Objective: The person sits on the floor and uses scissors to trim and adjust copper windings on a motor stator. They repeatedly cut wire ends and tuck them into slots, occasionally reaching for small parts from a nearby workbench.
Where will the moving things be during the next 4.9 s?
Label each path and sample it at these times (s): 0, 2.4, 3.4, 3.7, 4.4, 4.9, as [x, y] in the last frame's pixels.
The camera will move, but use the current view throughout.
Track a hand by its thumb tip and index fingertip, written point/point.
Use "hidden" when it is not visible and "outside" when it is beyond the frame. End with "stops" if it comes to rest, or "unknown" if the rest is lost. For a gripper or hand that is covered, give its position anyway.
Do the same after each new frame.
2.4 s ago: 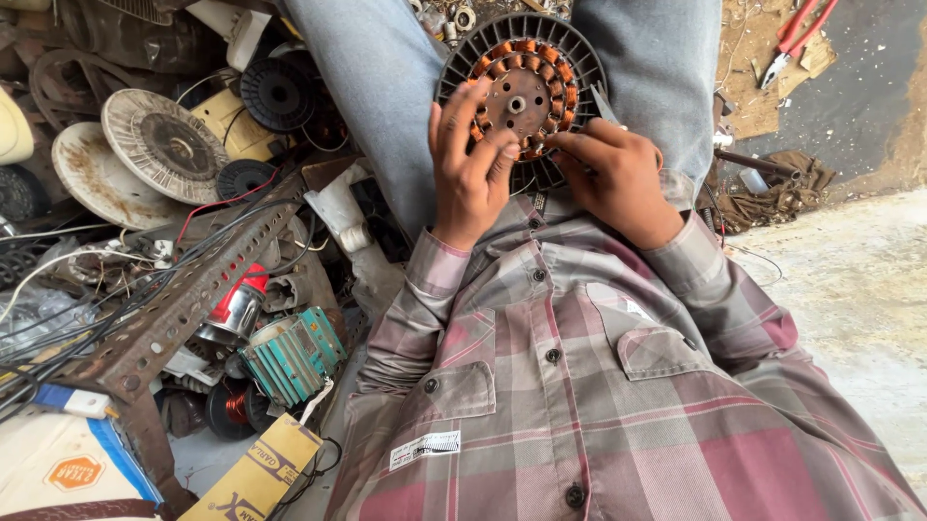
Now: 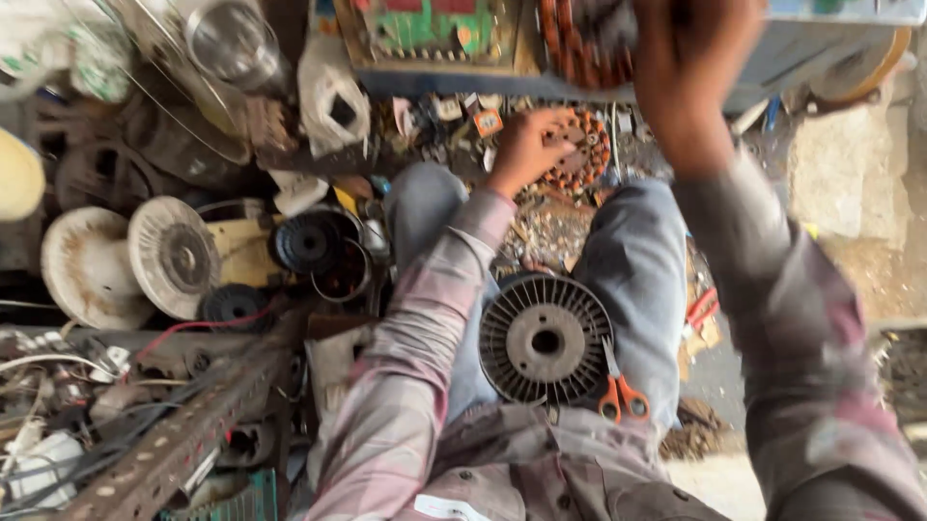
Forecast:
copper-wound motor stator: [601, 29] [561, 340] stops
orange-handled scissors: [618, 388] [624, 387] [595, 448] [595, 445] [574, 448] [577, 447]
left hand: [579, 141]/[575, 111] [506, 298]/[492, 303] [556, 401]/[554, 394] [561, 399]/[557, 395] [548, 407]/[548, 409] [544, 402]/[537, 411]
right hand: [681, 13]/[671, 18] [638, 399]/[644, 388] [587, 478]/[588, 441] [582, 476]/[580, 437] [565, 477]/[556, 453] [565, 472]/[565, 461]

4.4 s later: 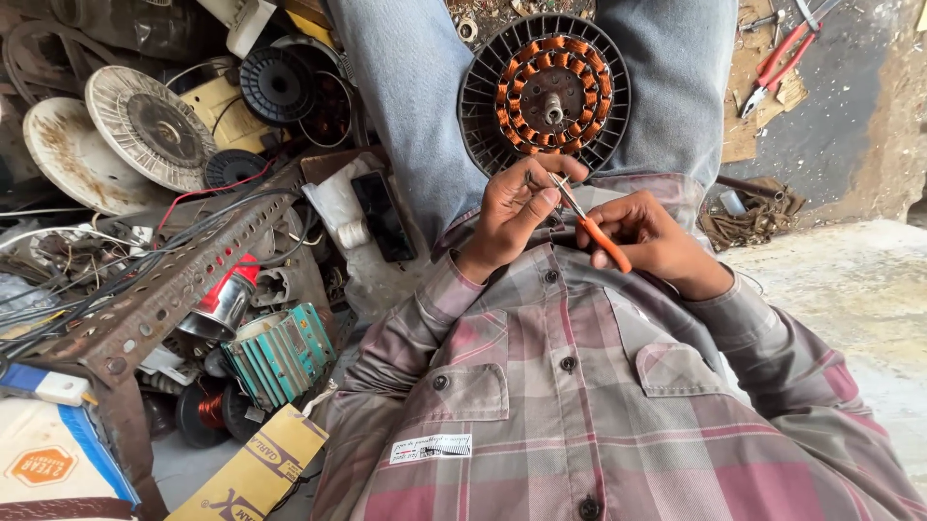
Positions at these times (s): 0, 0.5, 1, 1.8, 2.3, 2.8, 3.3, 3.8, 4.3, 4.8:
orange-handled scissors: [588, 226] [591, 223] [608, 197] [591, 209] [592, 207] [581, 214] [590, 219] [594, 220] [650, 134] [634, 132]
left hand: [558, 190]/[559, 194] [555, 189]/[550, 202] [521, 132]/[519, 123] [561, 191]/[554, 185] [555, 181]/[552, 179] [565, 186]/[553, 181] [558, 187]/[549, 197] [553, 195]/[546, 207] [524, 144]/[520, 134] [518, 168]/[533, 166]
right hand: [590, 264]/[580, 244] [589, 259]/[591, 250] [607, 234]/[607, 223] [587, 250]/[588, 223] [590, 247]/[591, 223] [580, 253]/[579, 229] [593, 254]/[597, 246] [604, 248]/[606, 246] [649, 152]/[676, 164] [619, 172]/[621, 166]

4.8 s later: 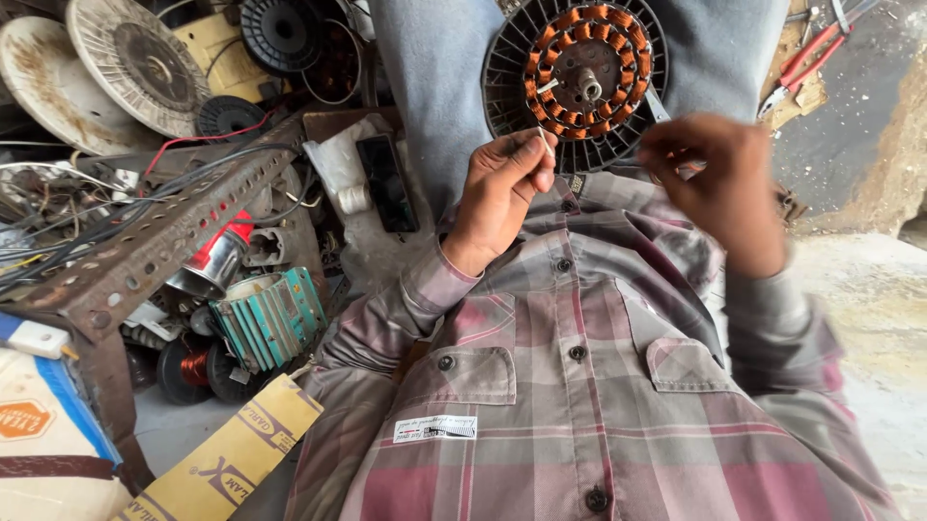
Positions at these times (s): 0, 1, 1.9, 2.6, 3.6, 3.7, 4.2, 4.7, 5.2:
left hand: [533, 146]/[549, 145] [593, 96]/[577, 62] [588, 114]/[580, 97] [618, 99]/[618, 84] [627, 98]/[628, 76] [627, 98]/[628, 74] [626, 97]/[630, 73] [616, 98]/[609, 79] [617, 101]/[611, 83]
right hand: [638, 161]/[640, 154] [646, 152]/[659, 139] [651, 132]/[659, 121] [655, 91]/[662, 88] [662, 88]/[670, 83] [661, 88]/[669, 82] [656, 88]/[664, 83] [637, 94]/[644, 87] [622, 102]/[630, 95]

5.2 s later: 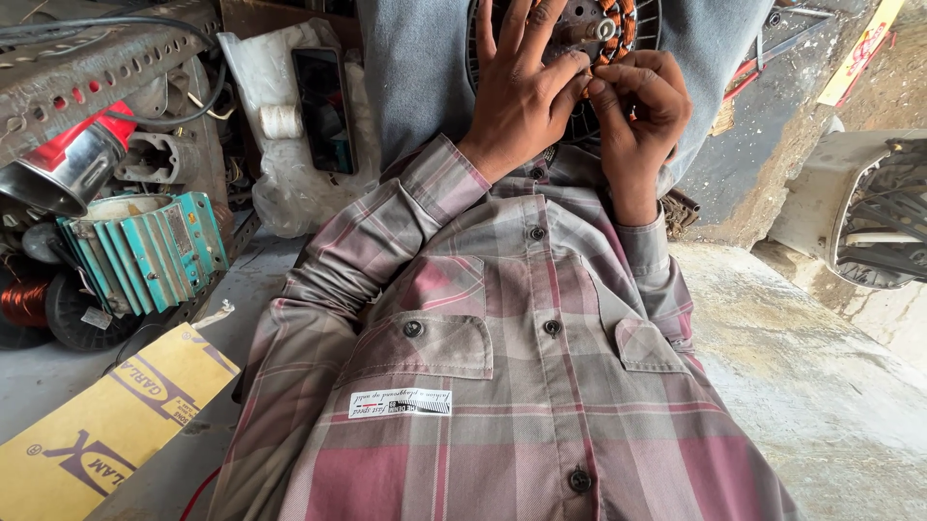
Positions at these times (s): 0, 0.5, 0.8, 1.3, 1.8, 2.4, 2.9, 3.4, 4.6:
copper-wound motor stator: [577, 30] [576, 29] [566, 36] [566, 36] [566, 36] [547, 32] [553, 35] [559, 30] [573, 37]
left hand: [583, 76]/[582, 55] [592, 87]/[584, 65] [516, 41]/[504, 24] [510, 36]/[502, 46] [548, 125]/[544, 120] [547, 79]/[559, 73] [546, 98]/[538, 91] [577, 92]/[579, 81] [592, 90]/[597, 73]
right hand: [591, 78]/[601, 73] [605, 77]/[611, 73] [648, 101]/[654, 100] [637, 106]/[643, 107] [557, 143]/[564, 134] [625, 113]/[640, 110] [616, 112]/[630, 102] [620, 94]/[624, 90] [614, 92]/[621, 86]

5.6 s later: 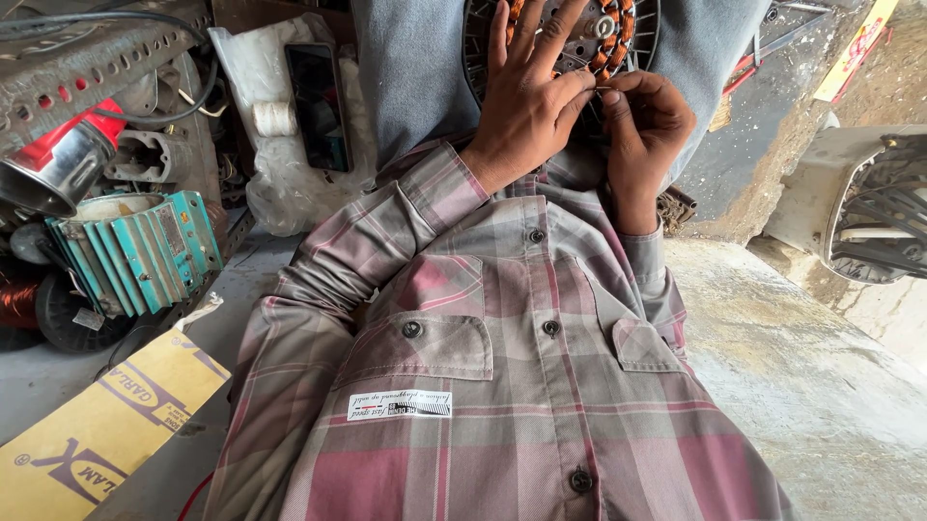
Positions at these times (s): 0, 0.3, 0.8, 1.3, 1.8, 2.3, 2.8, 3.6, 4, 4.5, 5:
copper-wound motor stator: [574, 29] [573, 28] [572, 27] [562, 30] [562, 30] [562, 30] [542, 40] [541, 36] [547, 36] stops
left hand: [591, 91]/[586, 80] [589, 85]/[590, 75] [595, 92]/[599, 77] [499, 47]/[497, 36] [513, 47]/[508, 43] [559, 136]/[557, 139] [535, 69]/[538, 68] [551, 82]/[539, 66] [581, 63]/[575, 61] [586, 61]/[578, 59] [582, 64]/[579, 54]
right hand: [609, 89]/[615, 85] [602, 88]/[611, 84] [609, 88]/[614, 86] [651, 92]/[655, 92] [634, 104]/[641, 100] [546, 148]/[564, 132] [600, 85]/[606, 73] [603, 68]/[609, 59] [612, 65]/[616, 59] [605, 65]/[612, 57] [602, 64]/[607, 57]

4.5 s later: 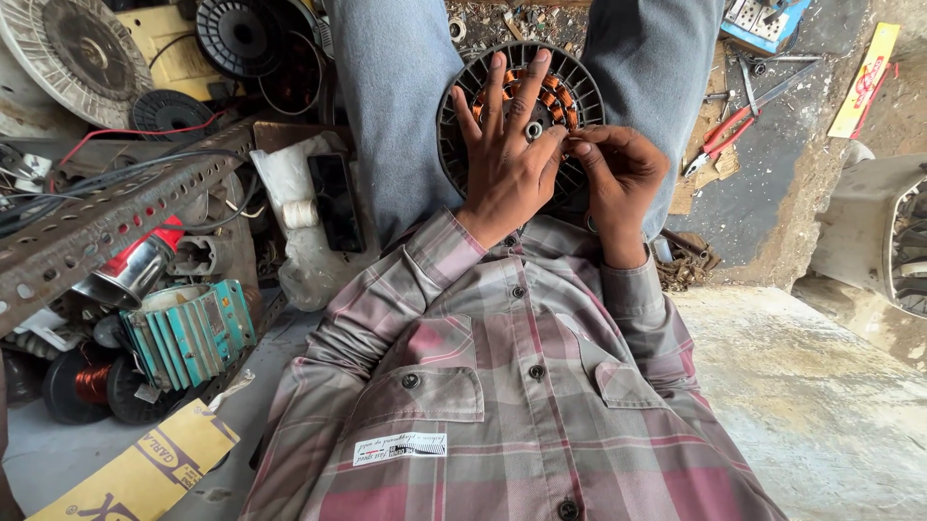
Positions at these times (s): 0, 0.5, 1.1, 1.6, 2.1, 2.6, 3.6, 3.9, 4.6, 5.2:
copper-wound motor stator: [524, 124] [526, 122] [527, 120] [530, 120] [529, 120] [523, 120] [513, 117] [517, 118] [542, 122] [557, 129]
left hand: [562, 140]/[556, 139] [561, 143]/[557, 135] [550, 155]/[549, 139] [557, 153]/[558, 144] [543, 181]/[544, 164] [545, 161]/[542, 152] [546, 144]/[541, 138] [548, 137]/[544, 133] [569, 159]/[561, 147] [586, 167]/[583, 160]
right hand: [580, 142]/[585, 135] [578, 141]/[580, 135] [560, 145]/[566, 140] [568, 148]/[570, 143] [576, 152]/[579, 137] [555, 151]/[565, 133] [547, 154]/[553, 148] [551, 164]/[553, 158] [580, 166]/[570, 146] [598, 165]/[603, 169]

